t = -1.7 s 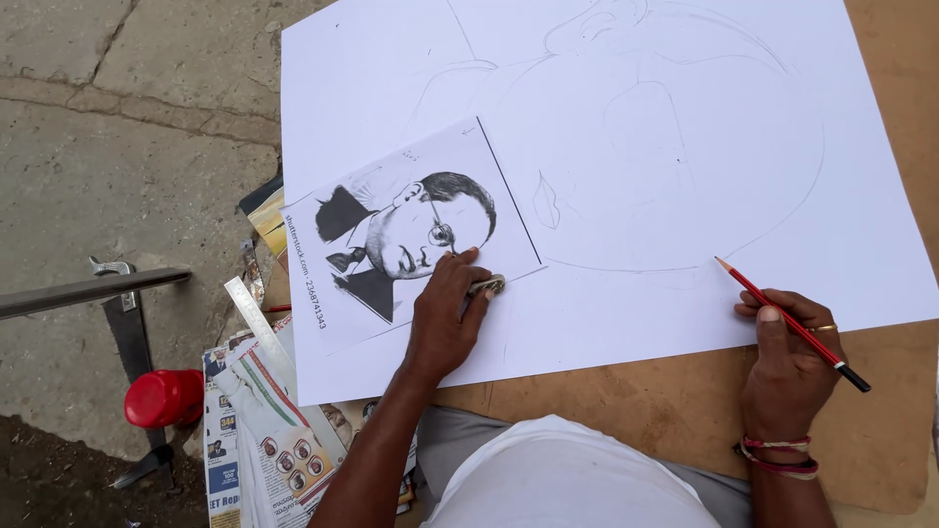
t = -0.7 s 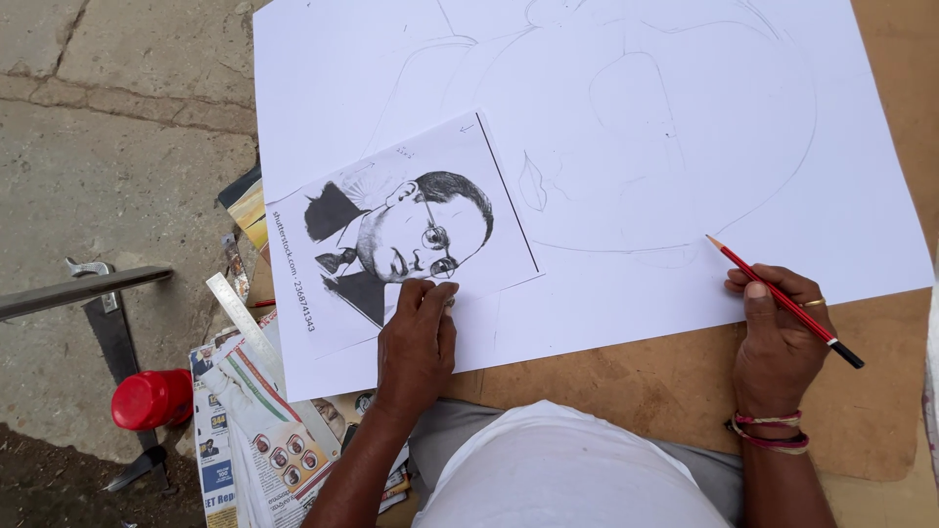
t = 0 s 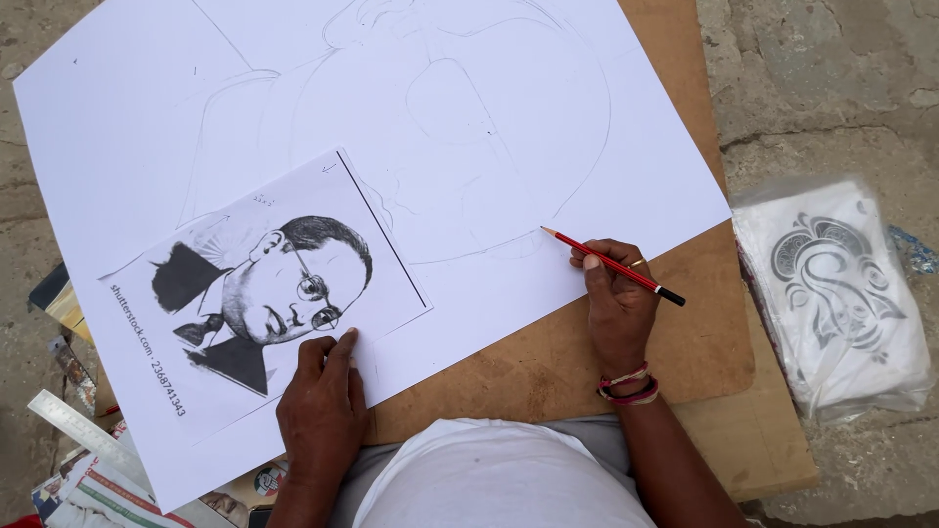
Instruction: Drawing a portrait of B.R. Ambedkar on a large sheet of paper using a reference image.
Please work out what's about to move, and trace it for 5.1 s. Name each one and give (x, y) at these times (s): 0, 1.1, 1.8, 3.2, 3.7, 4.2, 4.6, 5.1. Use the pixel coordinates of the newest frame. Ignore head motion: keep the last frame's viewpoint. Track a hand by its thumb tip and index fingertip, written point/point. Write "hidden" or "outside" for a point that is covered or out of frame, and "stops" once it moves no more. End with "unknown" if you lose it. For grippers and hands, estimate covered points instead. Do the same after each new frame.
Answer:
red pencil with black end: (613, 265) (619, 272) (596, 277) (602, 277) (570, 287) (605, 277) (588, 282) (561, 290)
printed reference portrait: (267, 293) (291, 276) (276, 292) stops
left hand: (350, 371)/(349, 337) (370, 367)/(373, 324) (355, 375)/(358, 336) stops
right hand: (588, 259)/(587, 247) (596, 263)/(598, 253) (574, 269)/(573, 258) (582, 267)/(581, 258) (548, 279)/(546, 269) (584, 269)/(583, 260) (566, 273)/(565, 264) (539, 282)/(535, 272)

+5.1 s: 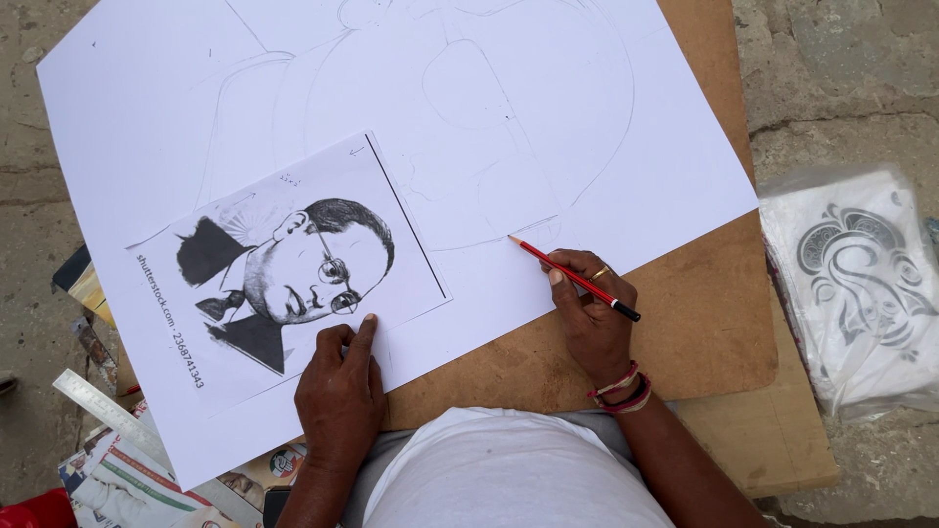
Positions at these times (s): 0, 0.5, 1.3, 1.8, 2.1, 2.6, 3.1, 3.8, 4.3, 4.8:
red pencil with black end: (575, 277) (621, 265) (604, 260) (603, 261) (602, 263) (603, 262) (602, 262) (602, 264) (577, 255) (597, 302)
small worn eraser: hidden (368, 343) (556, 210) (516, 229) (545, 217) (516, 229) (558, 212) (556, 212) (407, 256) (405, 314)
left hand: (366, 359)/(367, 322) (378, 344)/(370, 314) (546, 208)/(549, 205) (496, 236)/(511, 223) (520, 215)/(538, 209) (489, 229)/(510, 222) (536, 206)/(541, 208) (536, 206)/(544, 205) (404, 263)/(404, 242) (399, 324)/(398, 301)
right hand: (553, 269)/(549, 259) (600, 256)/(601, 232) (575, 270)/(586, 237) (577, 271)/(584, 240) (575, 273)/(583, 241) (576, 273)/(582, 242) (576, 273)/(583, 241) (575, 274)/(582, 242) (538, 283)/(564, 231) (576, 298)/(571, 271)

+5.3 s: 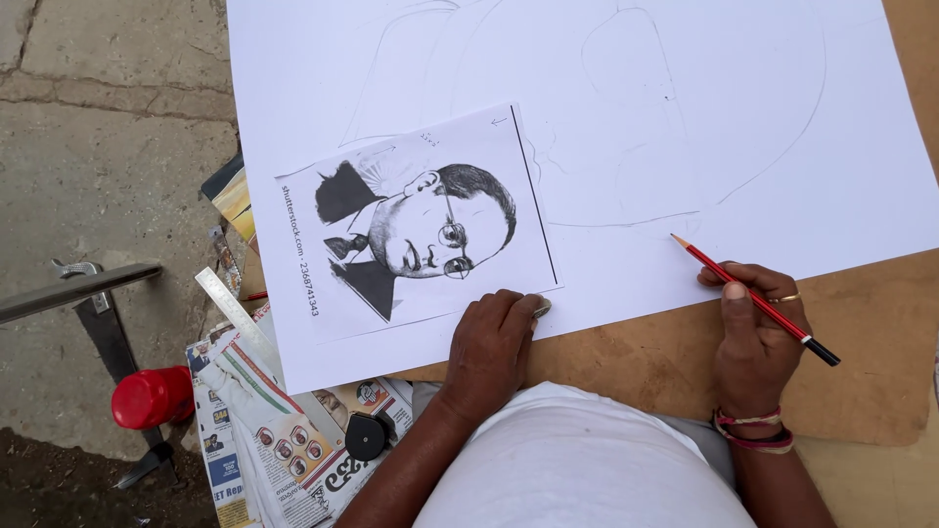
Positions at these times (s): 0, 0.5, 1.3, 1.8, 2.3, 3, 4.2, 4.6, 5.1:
red pencil with black end: (756, 299) (745, 292) (678, 279) (705, 275) (730, 270) (750, 267) (770, 256) (744, 266) (772, 254)
small worn eraser: (540, 307) (536, 306) (524, 312) stops
left hand: (532, 325)/(540, 304) (530, 324)/(538, 297) (515, 329)/(520, 301) stops
right hand: (734, 283)/(730, 276) (720, 280)/(727, 268) (660, 270)/(656, 257) (684, 267)/(680, 255) (709, 259)/(707, 248) (730, 255)/(729, 245) (751, 243)/(752, 234) (726, 254)/(722, 244) (753, 241)/(751, 232)

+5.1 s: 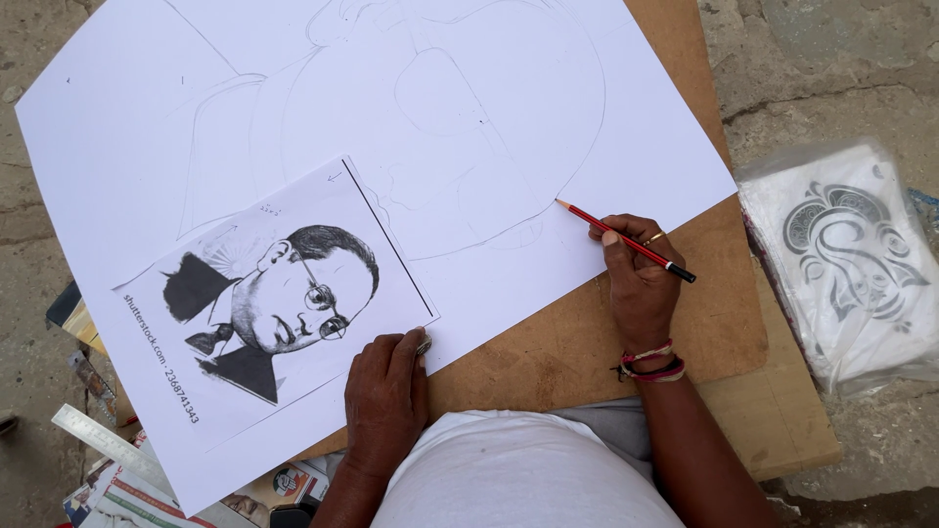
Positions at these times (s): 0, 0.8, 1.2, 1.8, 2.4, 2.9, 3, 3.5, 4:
red pencil with black end: (625, 241) (637, 218) (640, 221) (626, 236) (613, 248) (591, 259) (565, 270) (757, 230) (745, 228)
small worn eraser: (423, 345) (422, 346) (422, 346) (423, 344) (422, 344) (424, 344) (422, 344) (334, 340) (117, 361)
printed reference portrait: (274, 302) (274, 302) (274, 302) (274, 302) (274, 302) (274, 302) (274, 302) (274, 302) (282, 321)
large white sheet with pencil sketch: (367, 167) (367, 167) (367, 167) (367, 167) (367, 167) (367, 167) (367, 167) (367, 167) (373, 194)
left hand: (419, 362)/(418, 334) (419, 362)/(417, 334) (419, 361)/(418, 334) (418, 361)/(417, 333) (419, 360)/(418, 332) (420, 361)/(419, 332) (419, 359)/(418, 332) (337, 352)/(333, 326) (125, 362)/(109, 350)
right hand: (607, 233)/(605, 224) (618, 212)/(619, 202) (624, 214)/(623, 207) (609, 228)/(607, 222) (597, 242)/(593, 233) (574, 252)/(569, 242) (553, 262)/(549, 251) (723, 222)/(740, 201) (696, 228)/(738, 203)

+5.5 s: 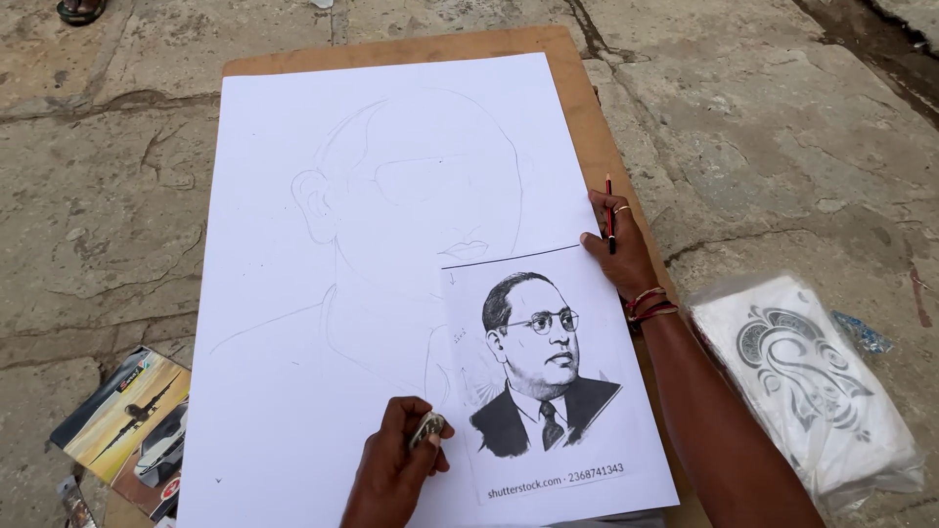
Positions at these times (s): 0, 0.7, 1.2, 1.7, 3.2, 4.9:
red pencil with black end: (610, 214) (626, 348) (641, 387) (657, 401) (654, 409) (653, 413)
small worn eraser: (427, 430) hidden hidden (165, 486) (176, 464) (179, 458)
printed reference portrait: (540, 374) (494, 400) (460, 400) (453, 396) (453, 396) (449, 404)
left hand: (430, 432)/(431, 415) (423, 435)/(444, 412) (326, 434)/(337, 409) (192, 463)/(179, 468) (205, 443)/(193, 452) (207, 442)/(194, 445)
right hand: (584, 241)/(591, 196) (598, 360)/(608, 328) (611, 402)/(620, 366) (629, 417)/(634, 383) (630, 422)/(634, 389) (630, 425)/(635, 393)

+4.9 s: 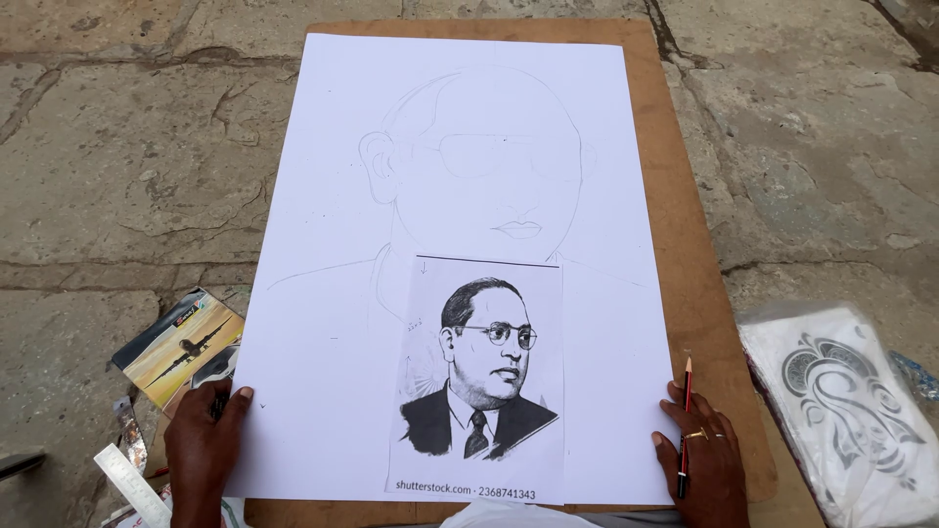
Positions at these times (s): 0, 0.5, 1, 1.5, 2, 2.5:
red pencil with black end: (685, 427) (663, 432) (640, 438) (614, 443) (565, 445) (510, 454)
small worn eraser: (219, 403) (227, 393) (241, 351) hidden hidden hidden
printed reference portrait: (478, 378) (478, 378) (478, 378) (497, 364) (448, 388) (386, 393)
large white sheet with pencil sketch: (458, 246) (481, 245) (480, 231) (462, 222) (484, 250) (488, 251)
left hand: (245, 392)/(233, 393) (254, 382)/(240, 379) (254, 362)/(263, 372) (246, 334)/(255, 337) (292, 377)/(294, 375) (308, 386)/(306, 380)

